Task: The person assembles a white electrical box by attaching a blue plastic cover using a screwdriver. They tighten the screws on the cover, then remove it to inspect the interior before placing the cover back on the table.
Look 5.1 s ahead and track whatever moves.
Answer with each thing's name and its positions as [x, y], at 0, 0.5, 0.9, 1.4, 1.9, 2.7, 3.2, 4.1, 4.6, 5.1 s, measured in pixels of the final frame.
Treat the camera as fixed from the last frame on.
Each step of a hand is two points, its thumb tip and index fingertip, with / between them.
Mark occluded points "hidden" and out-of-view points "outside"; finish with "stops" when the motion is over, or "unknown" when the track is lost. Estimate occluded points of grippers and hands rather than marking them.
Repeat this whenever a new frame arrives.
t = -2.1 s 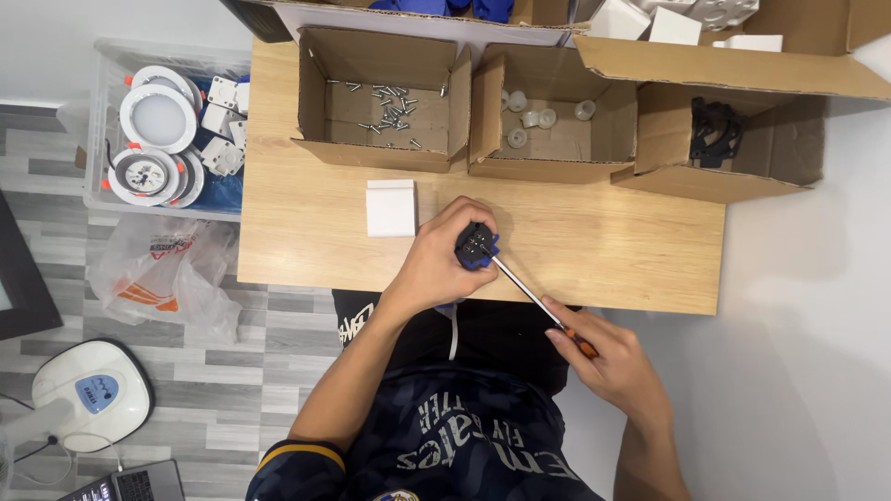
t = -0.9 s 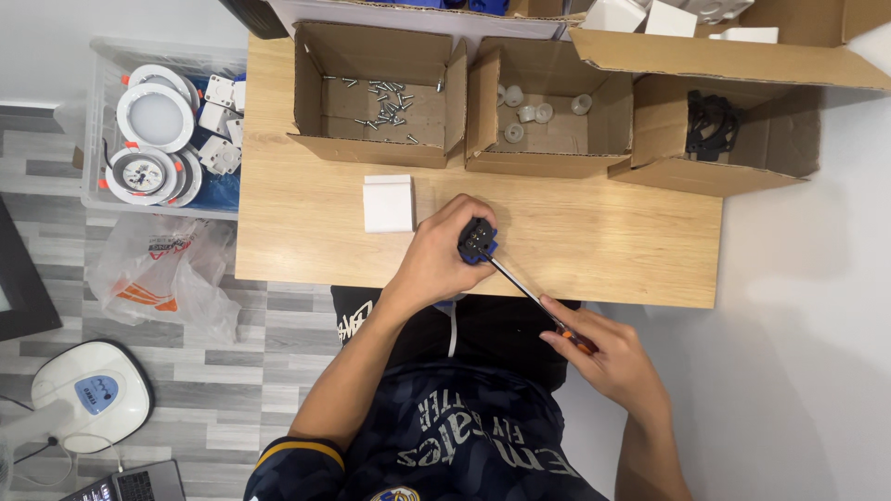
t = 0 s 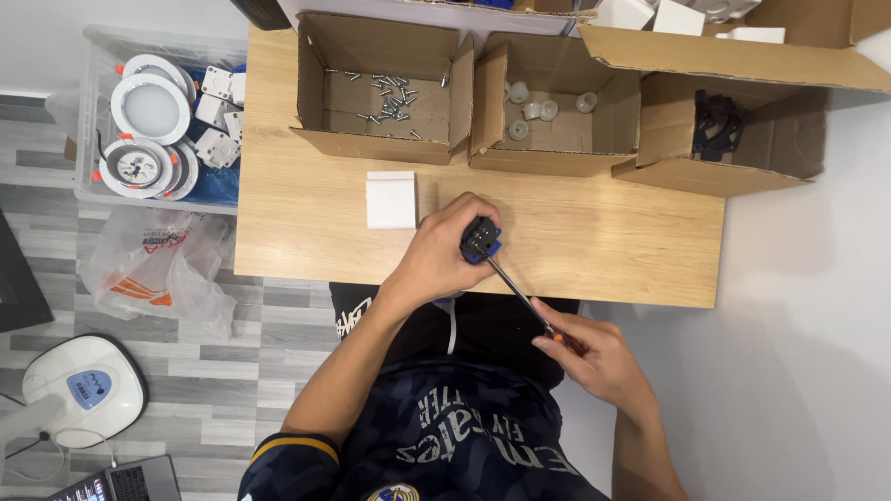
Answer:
orange-handled screwdriver: [546, 323] [570, 304] [582, 265] [542, 235] [528, 234] stops
blue socket cover with black back: [480, 239] [480, 237] [482, 231] [497, 227] [484, 225] [484, 232] stops
left hand: [498, 252]/[500, 225] [503, 255]/[500, 219] [505, 248]/[503, 200] [494, 220]/[515, 194] [462, 195]/[507, 190] [451, 186]/[509, 196] [452, 184]/[520, 204] [452, 187]/[521, 206] [464, 190]/[517, 198] [448, 187]/[508, 192]
right hand: [542, 343]/[536, 303] [571, 332]/[566, 291] [587, 287]/[588, 264] [554, 252]/[549, 234] [494, 257]/[501, 211] [478, 241]/[489, 212] [509, 179]/[509, 208] [507, 179]/[511, 211] [498, 193]/[498, 203] [473, 261]/[484, 215]

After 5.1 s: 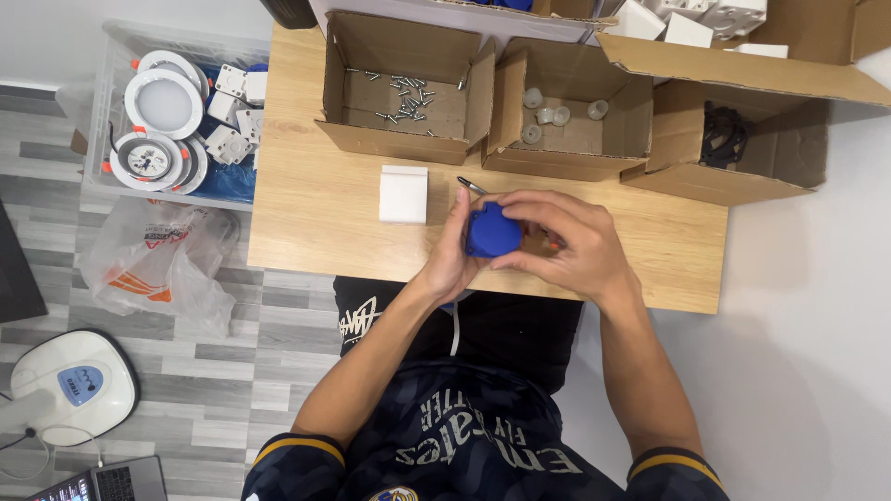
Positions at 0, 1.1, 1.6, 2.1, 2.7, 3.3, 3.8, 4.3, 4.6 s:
blue socket cover with black back: [493, 231] [492, 235] [492, 233] [495, 229] [504, 226] [514, 229] [521, 229] [529, 227] [532, 227]
left hand: [459, 187]/[517, 195] [468, 191]/[521, 195] [468, 195]/[513, 196] [470, 195]/[512, 194] [478, 205]/[510, 191] [488, 216]/[518, 189] [501, 224]/[512, 195] [499, 219]/[519, 191] [514, 234]/[522, 190]
right hand: [487, 256]/[498, 212] [487, 258]/[499, 220] [490, 256]/[502, 217] [493, 252]/[504, 209] [504, 249]/[523, 198] [514, 248]/[526, 193] [518, 247]/[537, 190] [513, 245]/[543, 189] [508, 247]/[543, 189]

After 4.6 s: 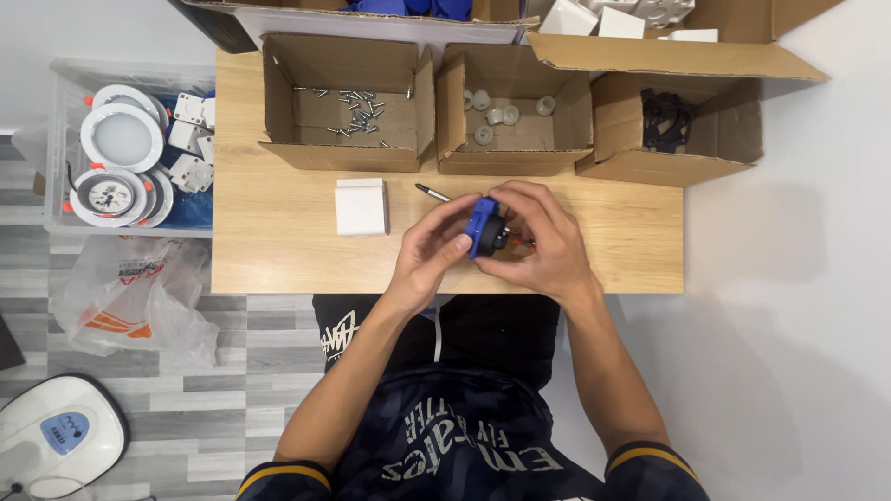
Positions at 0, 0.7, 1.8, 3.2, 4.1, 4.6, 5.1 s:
blue socket cover with black back: [487, 228] [477, 238] [438, 99] hidden hidden hidden hidden
white electrical box: [361, 206] [361, 206] [361, 206] [395, 221] [449, 230] [451, 233] [458, 240]
left hand: [471, 238]/[476, 194] [488, 275]/[465, 202] [431, 120]/[422, 91] [424, 258]/[378, 201] [439, 272]/[428, 199] [440, 279]/[433, 216] [437, 281]/[421, 204]
right hand: [467, 250]/[492, 191] [469, 261]/[484, 201] [467, 246]/[492, 227] [448, 248]/[450, 237] [440, 265]/[474, 214] [461, 263]/[476, 198] [467, 271]/[476, 202]

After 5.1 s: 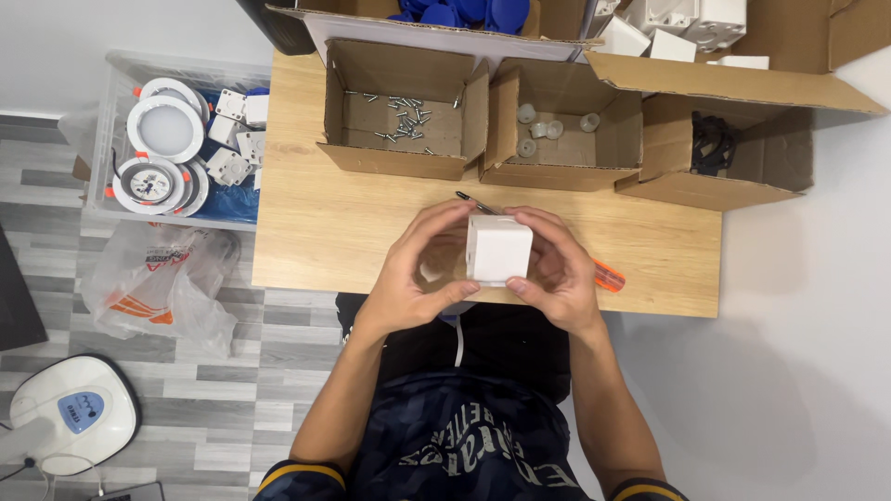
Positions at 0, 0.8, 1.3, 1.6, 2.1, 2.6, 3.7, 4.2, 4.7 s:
left hand: [483, 288]/[473, 212] [485, 288]/[481, 223] [481, 289]/[482, 238] [481, 287]/[483, 250] [487, 305]/[482, 241] [488, 286]/[481, 229] [496, 290]/[490, 227] [492, 283]/[489, 246] [495, 290]/[482, 255]
right hand: [507, 281]/[521, 213] [495, 292]/[522, 223] [515, 287]/[518, 220] [518, 280]/[515, 215] [523, 287]/[515, 217] [519, 284]/[523, 227] [516, 290]/[524, 229] [521, 281]/[517, 246] [512, 283]/[516, 221]

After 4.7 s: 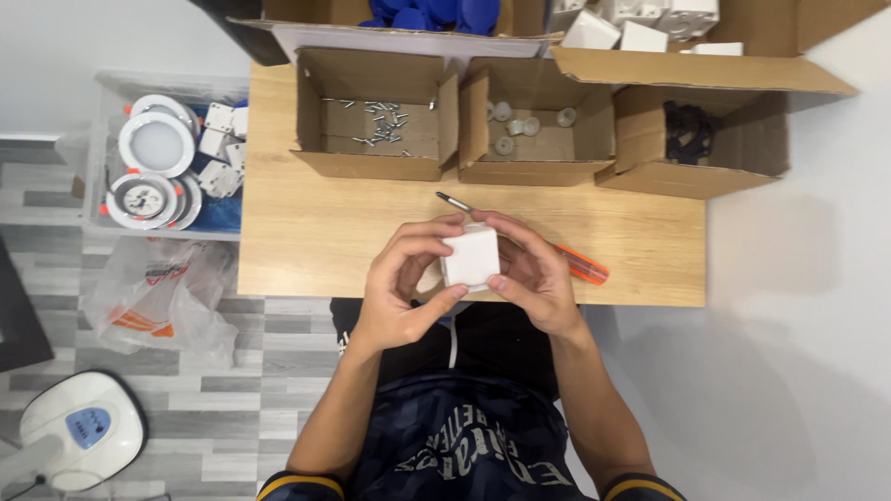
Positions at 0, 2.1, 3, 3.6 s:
white electrical box with blue cover: hidden [212, 201] [231, 185] [137, 185]
left hand: [470, 289]/[455, 254] [437, 424]/[456, 399] [284, 182]/[250, 182] [203, 178]/[175, 159]
right hand: [490, 280]/[492, 219] [572, 204]/[573, 193] [442, 268]/[442, 269] [445, 272]/[445, 271]

